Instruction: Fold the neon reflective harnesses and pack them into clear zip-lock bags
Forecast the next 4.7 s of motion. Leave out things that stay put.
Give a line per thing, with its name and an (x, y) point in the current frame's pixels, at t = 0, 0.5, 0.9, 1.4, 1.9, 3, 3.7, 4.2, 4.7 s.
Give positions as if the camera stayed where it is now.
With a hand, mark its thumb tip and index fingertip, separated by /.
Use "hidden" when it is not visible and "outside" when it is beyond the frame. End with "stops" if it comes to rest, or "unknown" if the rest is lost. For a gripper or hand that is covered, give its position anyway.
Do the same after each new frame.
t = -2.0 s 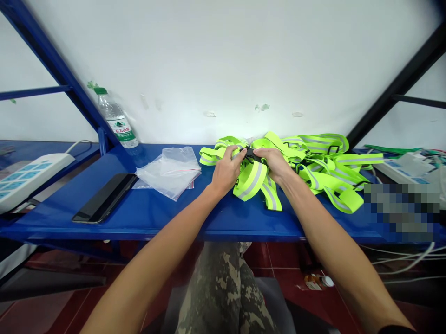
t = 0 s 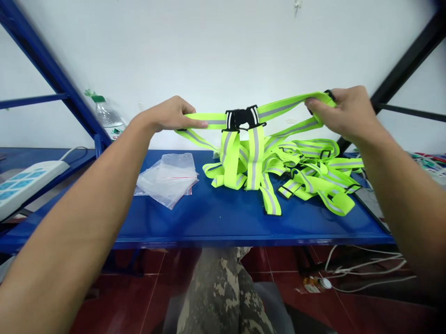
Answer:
neon reflective harness: (242, 141) (233, 158) (234, 169) (235, 180) (236, 133) (244, 153) (236, 125) (232, 125) (250, 108)
left hand: (206, 127)/(192, 126) (197, 130)/(187, 125) (201, 155)/(197, 144) (213, 179)/(217, 173) (212, 116)/(211, 119) (250, 138)/(242, 118) (257, 83)/(245, 92) (240, 81)/(249, 80) (223, 99)/(243, 79)

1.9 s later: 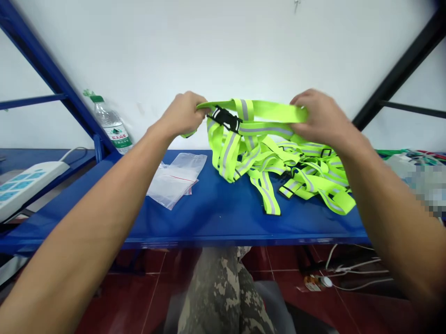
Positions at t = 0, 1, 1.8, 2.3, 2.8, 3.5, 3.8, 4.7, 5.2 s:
neon reflective harness: (236, 132) (244, 152) (235, 124) (231, 124) (249, 107) (238, 139) (246, 131) (238, 134) (236, 167)
left hand: (211, 115)/(210, 118) (249, 137)/(241, 117) (256, 81)/(243, 90) (238, 79)/(248, 78) (222, 98)/(241, 77) (221, 124)/(231, 115) (203, 127)/(208, 117) (196, 122)/(192, 125) (198, 183)/(202, 174)
right hand: (289, 125)/(286, 113) (253, 97)/(253, 102) (227, 170)/(225, 163) (230, 193)/(226, 182) (231, 131)/(232, 116) (263, 108)/(261, 96) (290, 103)/(285, 97) (288, 120)/(298, 125) (287, 171)/(277, 166)

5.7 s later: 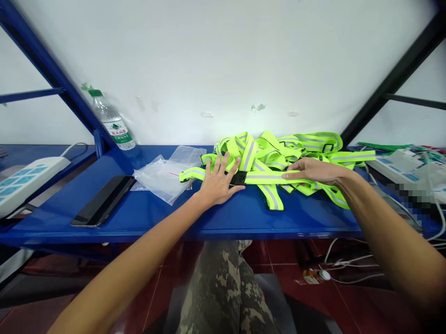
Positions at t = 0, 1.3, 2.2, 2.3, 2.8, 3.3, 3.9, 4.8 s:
neon reflective harness: (240, 162) (235, 158) (234, 159) (234, 160) (232, 162) (227, 161) (234, 160) (232, 163)
left hand: (244, 187)/(239, 160) (243, 173)/(240, 163) (233, 174)/(233, 175) (233, 175)/(232, 175) (200, 173)/(209, 164) (206, 163)/(203, 149) (229, 174)/(232, 156) (236, 190)/(238, 180)
right hand: (282, 178)/(293, 183) (245, 173)/(239, 159) (240, 185)/(237, 181) (238, 186)/(236, 183) (236, 186)/(235, 183) (238, 183)/(231, 182) (243, 187)/(228, 186) (240, 189)/(233, 178)

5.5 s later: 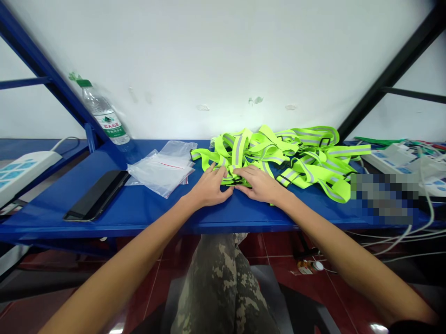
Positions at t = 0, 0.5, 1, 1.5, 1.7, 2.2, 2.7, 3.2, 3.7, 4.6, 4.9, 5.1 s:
neon reflective harness: (229, 158) (229, 159) (228, 158) (226, 161) (226, 161) (226, 161) (228, 162) (228, 162) (227, 163) (231, 172) stops
left hand: (232, 187)/(229, 181) (233, 187)/(232, 180) (229, 176)/(225, 173) (222, 167)/(221, 176) (222, 170)/(220, 178) (222, 170)/(222, 165) (227, 168)/(229, 170) (227, 170)/(229, 171) (226, 170)/(223, 177) (224, 159)/(222, 169) (225, 162)/(224, 164) (223, 164)/(219, 155)
right hand: (236, 187)/(231, 174) (238, 188)/(231, 178) (234, 179)/(230, 176) (228, 172)/(225, 172) (229, 172)/(227, 168) (227, 171)/(225, 178) (228, 172)/(233, 175) (228, 195)/(226, 181) (229, 187)/(226, 180) (233, 166)/(235, 174) (236, 165)/(235, 165) (228, 168)/(229, 170)

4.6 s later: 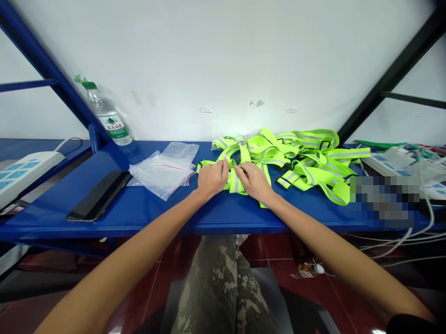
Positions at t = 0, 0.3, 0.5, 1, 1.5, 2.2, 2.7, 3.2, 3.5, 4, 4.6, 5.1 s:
left hand: (226, 161)/(223, 171) (226, 164)/(225, 165) (225, 166)/(221, 157) (224, 166)/(225, 159) (221, 165)/(221, 156) (223, 165)/(220, 168) (219, 159)/(218, 168) (220, 159)/(218, 158) (221, 160)/(221, 155) (220, 158)/(219, 161) (223, 154)/(221, 162) (212, 154)/(215, 160)
right hand: (235, 168)/(237, 176) (237, 166)/(236, 166) (230, 170)/(230, 172) (229, 171)/(228, 167) (232, 190)/(227, 178) (230, 175)/(227, 168) (227, 158)/(235, 170) (227, 175)/(230, 171) (230, 186)/(228, 170) (226, 171)/(233, 173) (220, 186)/(225, 165) (218, 188)/(220, 165)

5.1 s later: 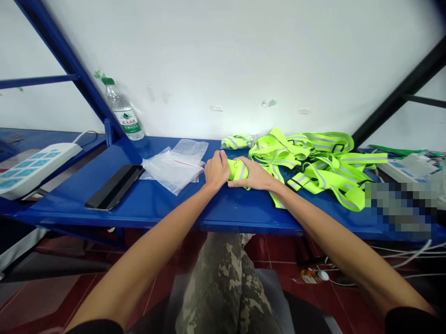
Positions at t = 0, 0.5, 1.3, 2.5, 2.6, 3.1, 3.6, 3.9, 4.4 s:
neon reflective harness: (237, 171) (235, 170) (229, 169) (242, 165) (243, 165) (240, 169) (247, 163) stops
clear zip-lock bag: (189, 150) (189, 150) (193, 152) (212, 146) (212, 145) (230, 147) (227, 140) (220, 139) (224, 141)
left hand: (223, 151)/(226, 158) (219, 151)/(221, 154) (181, 163)/(194, 148) (218, 159)/(228, 147) (217, 160)/(229, 147) (220, 163)/(230, 149) (222, 157)/(232, 147) (239, 160)/(247, 149) (245, 160)/(250, 149)
right hand: (228, 185)/(230, 162) (225, 181)/(226, 160) (226, 174)/(230, 159) (239, 167)/(241, 154) (239, 167)/(241, 155) (239, 171)/(240, 158) (243, 161)/(249, 150) (242, 159)/(248, 152) (242, 159)/(252, 151)

